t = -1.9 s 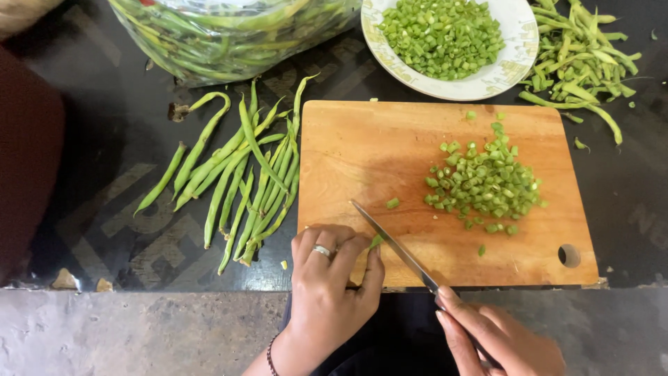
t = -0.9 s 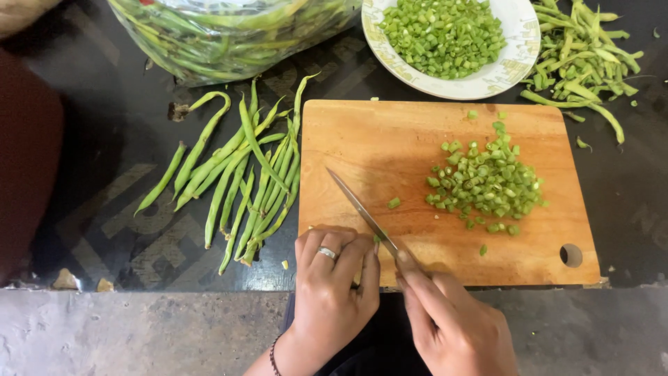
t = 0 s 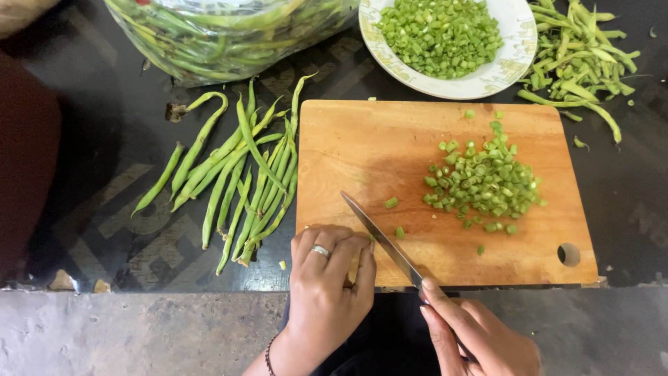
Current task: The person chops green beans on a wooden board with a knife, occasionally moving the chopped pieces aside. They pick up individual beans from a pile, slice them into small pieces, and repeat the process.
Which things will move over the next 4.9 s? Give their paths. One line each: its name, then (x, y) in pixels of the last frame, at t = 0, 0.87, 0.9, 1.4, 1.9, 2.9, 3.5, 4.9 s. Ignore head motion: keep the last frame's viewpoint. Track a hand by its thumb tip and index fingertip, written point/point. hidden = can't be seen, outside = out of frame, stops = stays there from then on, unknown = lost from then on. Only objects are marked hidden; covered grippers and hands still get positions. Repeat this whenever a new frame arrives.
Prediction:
knife with brown handle: (410, 272) (425, 267) (429, 258) (463, 239) (509, 235) (499, 230) (466, 245) (381, 196)
green bean: (253, 148) (253, 148) (253, 148) (253, 148) (253, 148) (251, 111) (337, 247) (340, 273)
left hand: (367, 248)/(365, 244) (360, 245)/(358, 238) (361, 244)/(360, 238) (398, 223)/(397, 217) (432, 205)/(440, 173) (252, 156)/(249, 146) (362, 228)/(359, 221) (360, 246)/(355, 247)
right hand: (429, 310)/(432, 280) (440, 300)/(442, 271) (443, 295)/(445, 266) (478, 273)/(481, 243) (524, 273)/(536, 249) (512, 270)/(525, 250) (480, 284)/(487, 259) (396, 235)/(401, 205)

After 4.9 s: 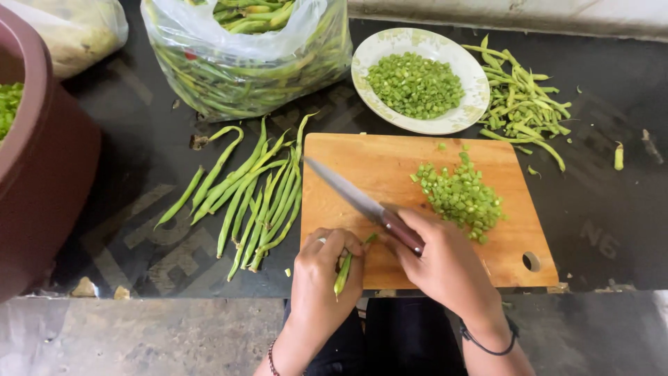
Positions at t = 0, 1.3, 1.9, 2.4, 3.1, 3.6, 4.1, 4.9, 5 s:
knife with brown handle: (374, 210) (499, 183) (657, 94) (436, 240) (442, 254) (431, 246) (416, 262) (409, 270) (401, 257)
green bean: (345, 267) (440, 338) (355, 238) (354, 230) (357, 220) (369, 210) (377, 215) stops
left hand: (358, 251)/(355, 250) (448, 336)/(404, 348) (361, 254)/(359, 226) (351, 240)/(353, 222) (386, 255)/(367, 259) (364, 226)/(362, 222) (371, 228)/(370, 222) (372, 233)/(372, 227) (373, 234)/(373, 228)
right hand: (387, 241)/(389, 216) (471, 213)/(474, 224) (614, 129)/(612, 139) (452, 275)/(459, 239) (456, 286)/(462, 258) (442, 280)/(450, 244) (432, 298)/(431, 265) (426, 313)/(426, 281) (416, 288)/(415, 262)

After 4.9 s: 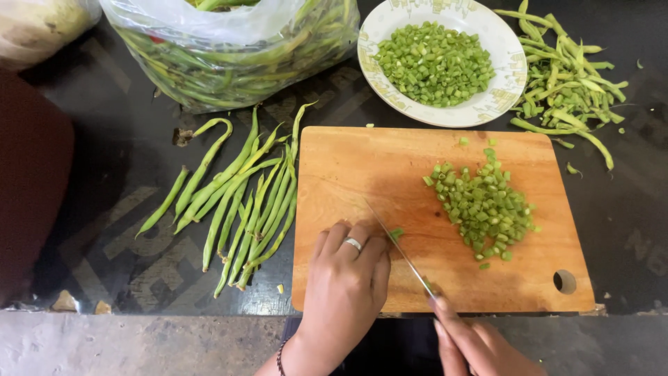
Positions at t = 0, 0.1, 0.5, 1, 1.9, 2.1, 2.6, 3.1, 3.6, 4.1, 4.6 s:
knife with brown handle: (425, 285) (416, 276) (396, 244) (465, 313) (461, 311) (468, 307) (441, 293) (434, 293) (395, 253) (413, 281) (441, 310)
green bean: (391, 236) (391, 235) (389, 237) (387, 239) (376, 235) (387, 244) (384, 243) (381, 240) (382, 243) (383, 246) (384, 249)
left hand: (382, 254)/(382, 248) (383, 255)/(383, 249) (382, 256)/(379, 251) (379, 254)/(377, 250) (371, 247)/(369, 234) (378, 259)/(377, 249) (377, 255)/(376, 247) (376, 253)/(376, 246) (378, 262)/(378, 250) (374, 257)/(372, 253) (376, 259)/(373, 257)
right hand: (441, 335)/(444, 303) (432, 312)/(433, 286) (408, 282)/(404, 254) (491, 351)/(495, 332) (465, 375)/(450, 344) (487, 348)/(494, 328) (460, 334)/(465, 302) (448, 338)/(457, 304) (408, 293)/(413, 269) (426, 323)/(432, 296) (454, 347)/(468, 332)

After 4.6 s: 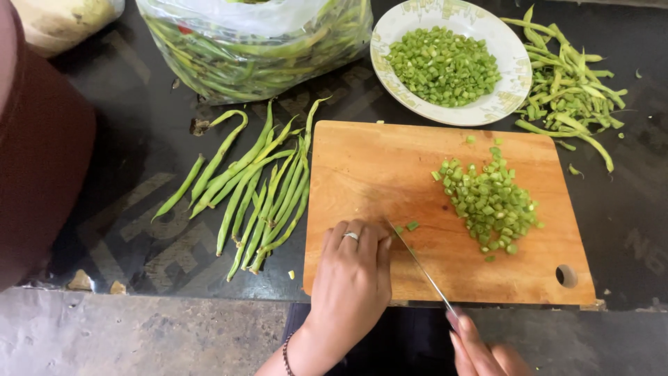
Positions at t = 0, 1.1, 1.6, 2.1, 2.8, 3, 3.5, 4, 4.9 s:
knife with brown handle: (445, 301) (423, 277) (406, 256) (422, 280) (404, 258) (430, 289) (440, 285) (437, 290) (414, 260)
green bean: (394, 234) hidden hidden (381, 266) (380, 257) (379, 254) (387, 261) (392, 243) hidden
left hand: (385, 243)/(383, 242) (387, 253)/(386, 248) (391, 257)/(387, 255) (388, 254)/(384, 254) (389, 258)/(385, 258) (382, 248)/(380, 238) (393, 262)/(388, 249) (390, 254)/(388, 251) (392, 261)/(388, 252)
right hand: (457, 337)/(471, 320) (437, 315)/(444, 292) (421, 294)/(427, 271) (436, 315)/(444, 291) (423, 294)/(425, 270) (451, 325)/(453, 299) (460, 323)/(471, 305) (454, 328)/(465, 308) (430, 290)/(432, 272)

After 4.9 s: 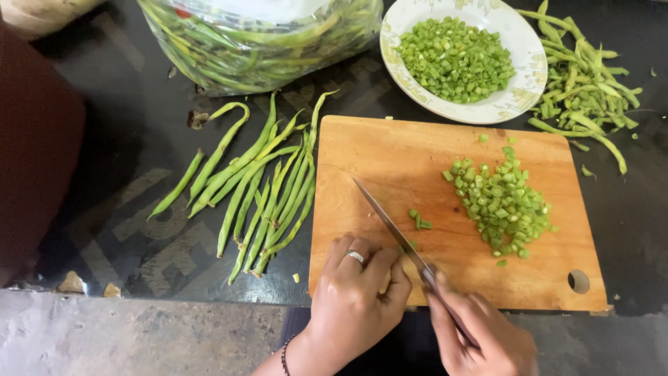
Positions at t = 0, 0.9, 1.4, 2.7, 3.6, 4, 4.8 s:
knife with brown handle: (419, 262) (431, 282) (425, 275) (428, 269) (405, 254) (430, 266) (414, 269)
green bean: hidden (395, 245) (395, 244) (386, 268) (396, 251) (395, 245) (394, 241)
left hand: (397, 264)/(394, 255) (391, 259)/(392, 251) (393, 261)/(397, 253) (393, 258)/(389, 258) (392, 260)/(385, 273) (395, 257)/(392, 255) (386, 256)/(384, 265)
right hand: (434, 293)/(438, 276) (446, 322)/(454, 298) (443, 319)/(451, 293) (448, 302)/(455, 280) (423, 286)/(424, 269) (451, 294)/(457, 273) (429, 303)/(435, 279)

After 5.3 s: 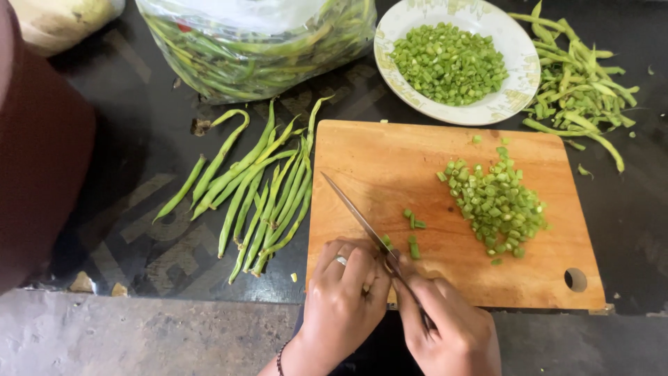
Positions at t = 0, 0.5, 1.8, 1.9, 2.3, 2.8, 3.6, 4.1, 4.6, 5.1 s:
knife with brown handle: (384, 249) (430, 277) (466, 271) (439, 243) (448, 242) (443, 238) (439, 233) stops
long green bean with pale tip: (309, 143) (309, 143) (309, 143) (309, 143) (309, 143) (309, 143) (276, 135) (312, 132) (236, 48) (405, 230)
left hand: (377, 262)/(370, 272) (375, 259)/(366, 277) (552, 216)/(523, 212) (631, 147)/(600, 101) (369, 103)/(352, 92) (317, 130)/(300, 133) (275, 92)/(266, 102) (321, 121)/(313, 116) (253, 48)/(238, 42) (405, 220)/(400, 205)
right hand: (402, 281)/(404, 264) (437, 315)/(445, 291) (460, 284)/(472, 275) (460, 282)/(453, 247) (463, 277)/(461, 249) (462, 270)/(467, 247) (458, 268)/(463, 242) stops

